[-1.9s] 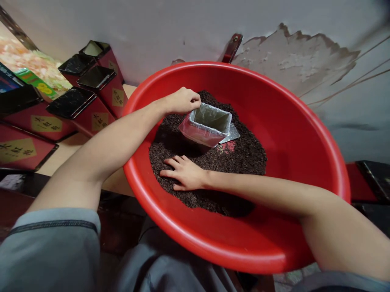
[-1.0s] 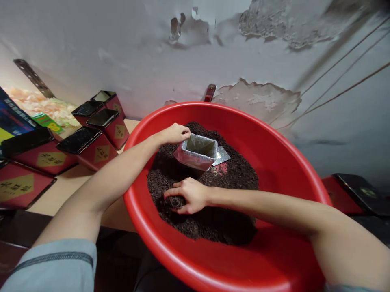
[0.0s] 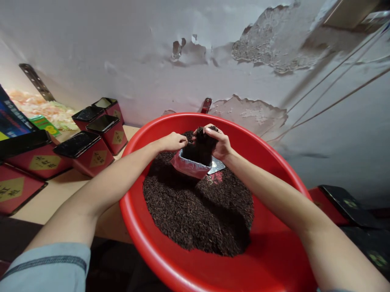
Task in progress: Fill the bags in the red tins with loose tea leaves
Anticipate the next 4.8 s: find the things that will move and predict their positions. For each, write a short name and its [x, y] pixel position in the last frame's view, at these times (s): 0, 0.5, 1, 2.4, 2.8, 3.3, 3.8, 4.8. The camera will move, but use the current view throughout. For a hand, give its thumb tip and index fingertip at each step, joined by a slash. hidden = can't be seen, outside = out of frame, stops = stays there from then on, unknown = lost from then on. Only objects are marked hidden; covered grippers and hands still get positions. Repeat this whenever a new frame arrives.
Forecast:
right hand: [205, 130]/[205, 132] [193, 158]/[196, 154] [196, 240]/[177, 211] [198, 145]/[197, 135] [196, 147]/[193, 138] [179, 212]/[171, 186] [169, 184]/[166, 182] [167, 189]/[161, 197]

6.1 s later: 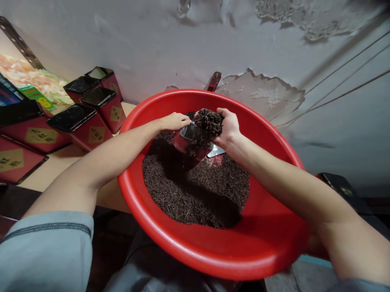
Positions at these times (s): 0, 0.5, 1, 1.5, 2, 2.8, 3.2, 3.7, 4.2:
red tea tin: [190, 144] [193, 144] [190, 142] [208, 126] [202, 136] [190, 141] [193, 145] stops
clear plastic liner bag: [189, 138] [194, 139] [190, 138] [209, 120] [205, 126] [189, 139] [194, 141] stops
left hand: [189, 123]/[188, 128] [188, 117]/[189, 121] [162, 179]/[166, 153] [164, 180]/[166, 160] [165, 167]/[170, 155] [203, 131]/[214, 122] [201, 140]/[205, 138] [199, 129]/[218, 123] [200, 126]/[202, 125]
right hand: [216, 104]/[207, 109] [220, 101]/[205, 113] [194, 155]/[204, 126] [211, 139]/[229, 106] [208, 138]/[227, 106] [199, 155]/[213, 114] [228, 146]/[230, 145] unknown

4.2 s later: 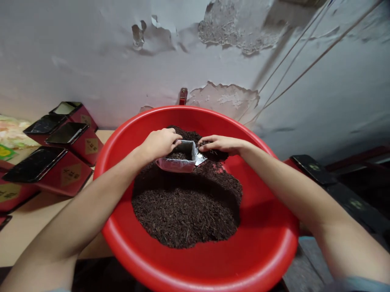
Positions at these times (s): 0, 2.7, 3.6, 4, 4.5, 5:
left hand: [178, 143]/[181, 140] [195, 228]/[201, 199] [193, 210]/[197, 192] [188, 152]/[194, 140] [177, 139]/[182, 129] [178, 152]/[187, 150]
right hand: [198, 152]/[197, 151] [194, 195]/[204, 179] unknown

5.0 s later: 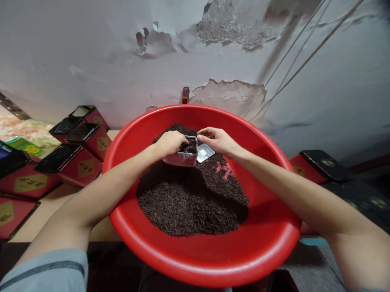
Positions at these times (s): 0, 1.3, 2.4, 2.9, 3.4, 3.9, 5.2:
left hand: [179, 147]/[188, 146] [185, 146]/[184, 143] [197, 203]/[189, 179] [191, 215]/[190, 176] [188, 206]/[190, 179] [184, 171]/[188, 165] [179, 151]/[181, 148]
right hand: [196, 137]/[195, 137] [190, 156]/[180, 157] [193, 179]/[191, 172] [200, 205]/[192, 172] [198, 199]/[190, 183] [197, 173]/[186, 162] [201, 161]/[200, 156]

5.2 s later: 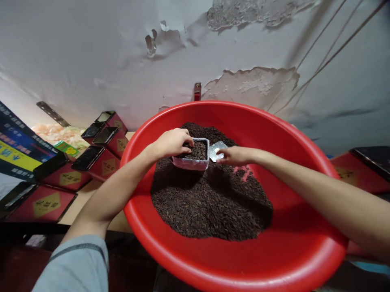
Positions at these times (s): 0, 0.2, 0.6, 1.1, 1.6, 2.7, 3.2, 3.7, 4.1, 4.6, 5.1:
left hand: [189, 150]/[192, 147] [184, 146]/[187, 144] [189, 151]/[192, 146] [183, 130]/[185, 130] [176, 126]/[179, 126] [194, 127]/[196, 126] [206, 165]/[196, 132] [182, 170]/[195, 144] [181, 160]/[189, 136] [182, 163]/[188, 148] [186, 154]/[190, 144]
right hand: [215, 161]/[214, 155] [216, 197]/[210, 176] [209, 221]/[202, 188] [198, 202]/[195, 189] [183, 134]/[188, 126] [199, 133]/[195, 134] [213, 141]/[207, 134] [206, 166]/[194, 155] [203, 168]/[191, 156] [199, 171]/[188, 159] [197, 167]/[187, 150]

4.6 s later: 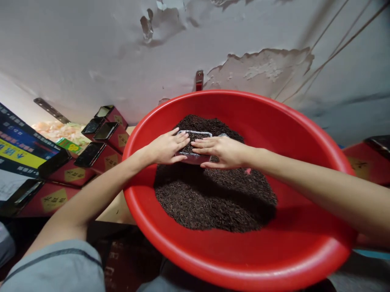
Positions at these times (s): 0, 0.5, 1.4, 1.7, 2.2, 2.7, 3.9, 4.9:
clear plastic liner bag: [194, 148] [194, 148] [194, 148] [194, 148] [193, 149] [195, 137] [196, 137] [202, 146]
left hand: [185, 158]/[190, 143] [188, 150]/[192, 139] [178, 139]/[182, 136] [178, 137]/[182, 132] [174, 141]/[179, 148] [174, 134]/[178, 127] [173, 130]/[174, 129] [167, 139]/[170, 124]
right hand: [202, 166]/[191, 154] [200, 162]/[190, 145] [212, 161]/[211, 157] [211, 161]/[208, 159] [214, 150]/[210, 146] [215, 135]/[212, 121] [221, 132]/[218, 119] [246, 117]/[243, 101]

